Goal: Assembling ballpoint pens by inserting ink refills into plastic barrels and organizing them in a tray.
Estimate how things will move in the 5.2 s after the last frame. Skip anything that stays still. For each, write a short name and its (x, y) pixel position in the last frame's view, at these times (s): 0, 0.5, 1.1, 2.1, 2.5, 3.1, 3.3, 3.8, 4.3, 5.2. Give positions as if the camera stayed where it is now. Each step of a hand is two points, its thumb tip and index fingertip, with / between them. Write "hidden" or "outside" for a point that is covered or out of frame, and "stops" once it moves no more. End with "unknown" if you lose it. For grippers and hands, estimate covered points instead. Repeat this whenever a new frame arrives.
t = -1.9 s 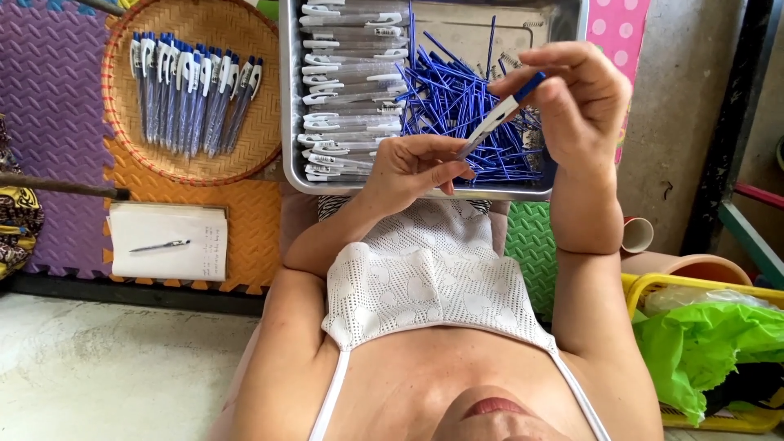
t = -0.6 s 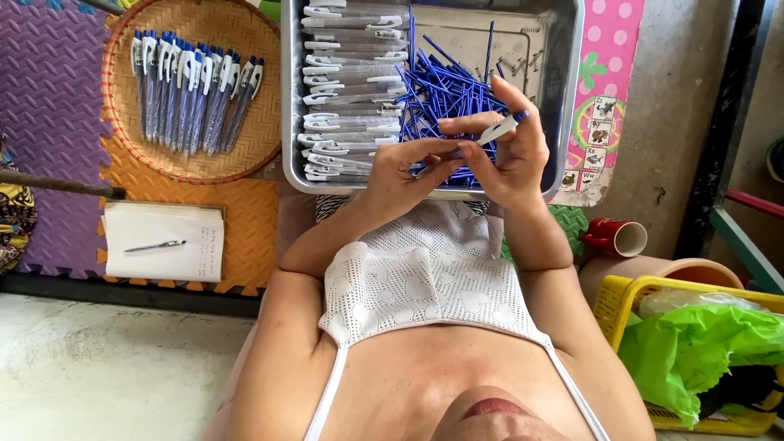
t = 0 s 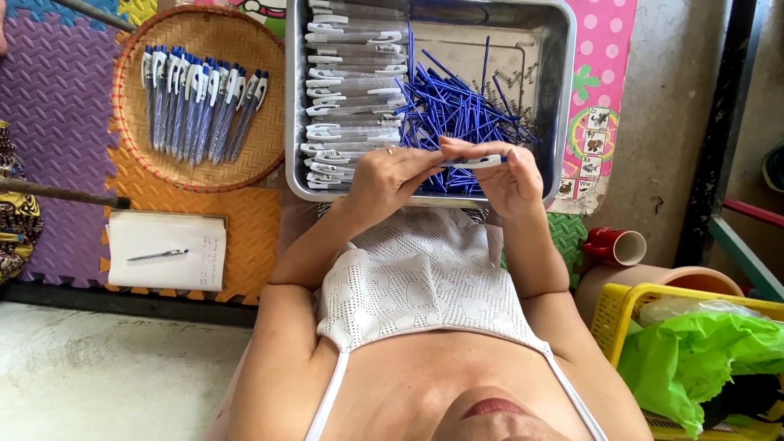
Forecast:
assembled blue and white pen: (451, 163) (463, 171) (459, 170) (452, 172) (463, 167) (156, 80) (160, 88) hidden hidden hidden
left hand: (432, 165)/(444, 157) (439, 174)/(451, 161) (438, 173)/(451, 162) (437, 170)/(447, 164) (447, 173)/(453, 166) (170, 102)/(160, 88) (161, 102)/(148, 89) (160, 107)/(147, 86) (262, 141)/(347, 98) (312, 175)/(389, 103)
right hand: (513, 151)/(466, 149) (523, 161)/(469, 162) (526, 163)/(477, 163) (517, 170)/(466, 161) (465, 173)/(478, 156) (503, 147)/(520, 112) (493, 150)/(505, 118) (488, 155)/(496, 126) (546, 177)/(505, 124) (515, 213)/(492, 166)

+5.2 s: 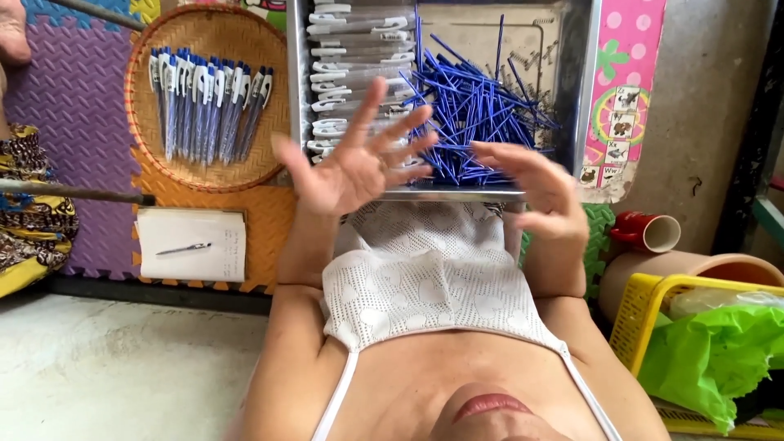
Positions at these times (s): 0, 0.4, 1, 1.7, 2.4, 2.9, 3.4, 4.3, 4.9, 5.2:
small metal spring: hidden hidden hidden hidden hidden hidden hidden hidden (465, 67) (434, 79)
left hand: (308, 174)/(385, 92) (375, 153)/(424, 113) (395, 191)/(376, 171) (457, 122)/(454, 117) (388, 139)/(389, 103) (424, 195)/(449, 162) (237, 11)/(242, 8) (449, 48)/(455, 43) (455, 73)/(457, 64) (430, 83)/(434, 74)
right hand: (526, 205)/(501, 155) (549, 198)/(504, 109) (500, 176)/(510, 158) (557, 64)/(540, 88) (454, 159)/(466, 113) (479, 136)/(474, 107) (525, 83)/(515, 53) (513, 80)/(513, 72) (480, 71)/(476, 52) (440, 86)/(433, 64)

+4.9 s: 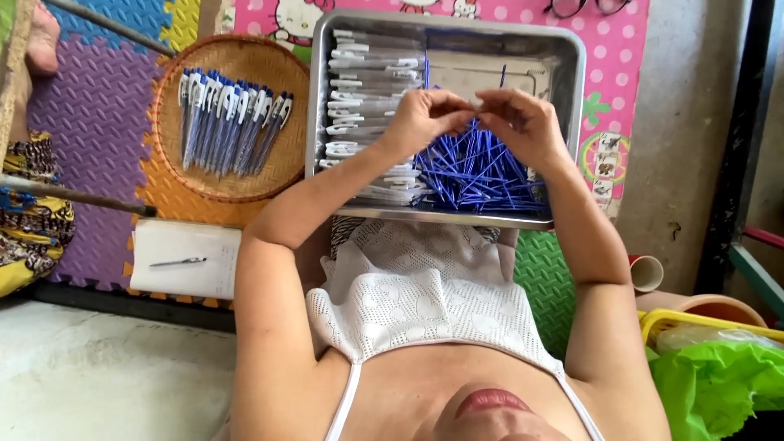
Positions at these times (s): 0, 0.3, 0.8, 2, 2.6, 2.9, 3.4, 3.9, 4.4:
blue ink refill: (502, 78) (502, 78) (502, 78) (506, 78) (488, 40) (508, 124) (499, 127) (484, 145) (459, 170)
small metal spring: (475, 110) (448, 119) (475, 103) (415, 114) (369, 113) (434, 126) (438, 135) (458, 157) hidden
left hand: (467, 115)/(469, 107) (444, 122)/(448, 114) (475, 120)/(479, 90) (410, 126)/(412, 112) (366, 119)/(367, 110) (419, 131)/(427, 118) (427, 136)/(435, 122) (448, 160)/(455, 149) (450, 184)/(449, 183)
right hand: (488, 115)/(486, 98) (453, 124)/(448, 106) (481, 110)/(483, 106) (507, 84)/(498, 71) (516, 44)/(507, 31) (547, 138)/(547, 131) (530, 140)/(530, 134) (511, 156)/(507, 151) (481, 173)/(469, 168)

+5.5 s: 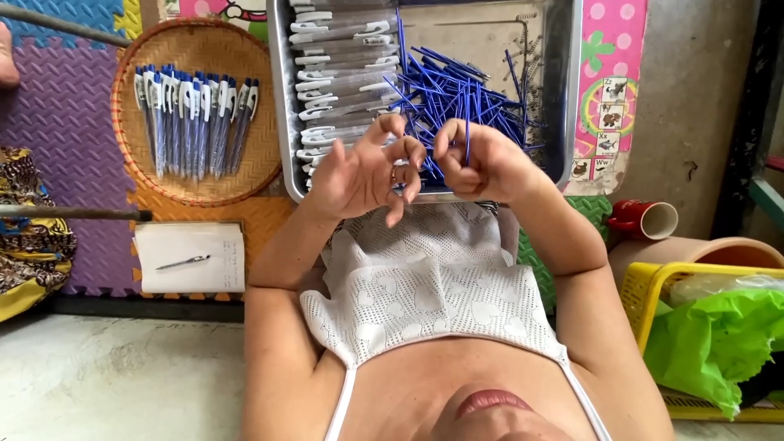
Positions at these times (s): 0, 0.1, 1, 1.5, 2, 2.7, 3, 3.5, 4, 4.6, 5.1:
blue ink refill: (467, 132) (455, 146) (483, 125) (539, 116) (550, 159) (559, 128) (560, 125) (599, 122) (472, 148) hidden hidden
clear pen barrel with white clip: hidden hidden (351, 75) (388, 127) (416, 135) (421, 151) (422, 144) (464, 166) (419, 181) (426, 179) (378, 150)
left hand: (333, 139)/(401, 126) (395, 177)/(412, 135) (344, 83)/(351, 64) (380, 131)/(377, 109) (397, 129)/(394, 119) (411, 148)/(393, 143) (411, 140)/(397, 136) (415, 179)/(408, 129) (437, 185)/(447, 165) (435, 184)/(451, 166) (392, 160)/(397, 128)
right hand: (466, 140)/(438, 141) (437, 173)/(429, 141) (479, 149)/(468, 129) (516, 143)/(526, 126) (509, 156)/(538, 149) (529, 135)/(544, 124) (531, 131)/(549, 119) (540, 144)/(549, 132) (446, 174)/(445, 160) (449, 173)/(447, 150) (508, 118)/(507, 95)

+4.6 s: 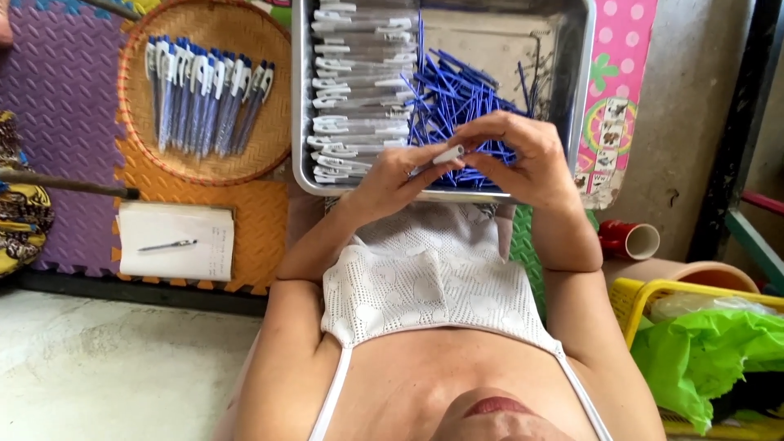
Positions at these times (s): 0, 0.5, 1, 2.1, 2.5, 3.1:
clear pen barrel with white clip: (434, 162) (387, 130) (377, 121) (427, 115) (429, 119) (450, 160)
blue pen plunger: hidden hidden hidden (484, 120) (485, 120) (546, 125)
left hand: (441, 168)/(459, 151) (401, 141)/(408, 109) (393, 135)/(397, 107) (448, 140)/(449, 113) (453, 143)/(457, 116) (459, 174)/(474, 146)
right hand: (461, 154)/(461, 131) (515, 110)/(516, 87) (498, 98)/(497, 92) (511, 117)/(523, 101) (512, 115)/(507, 105) (556, 126)/(565, 109)

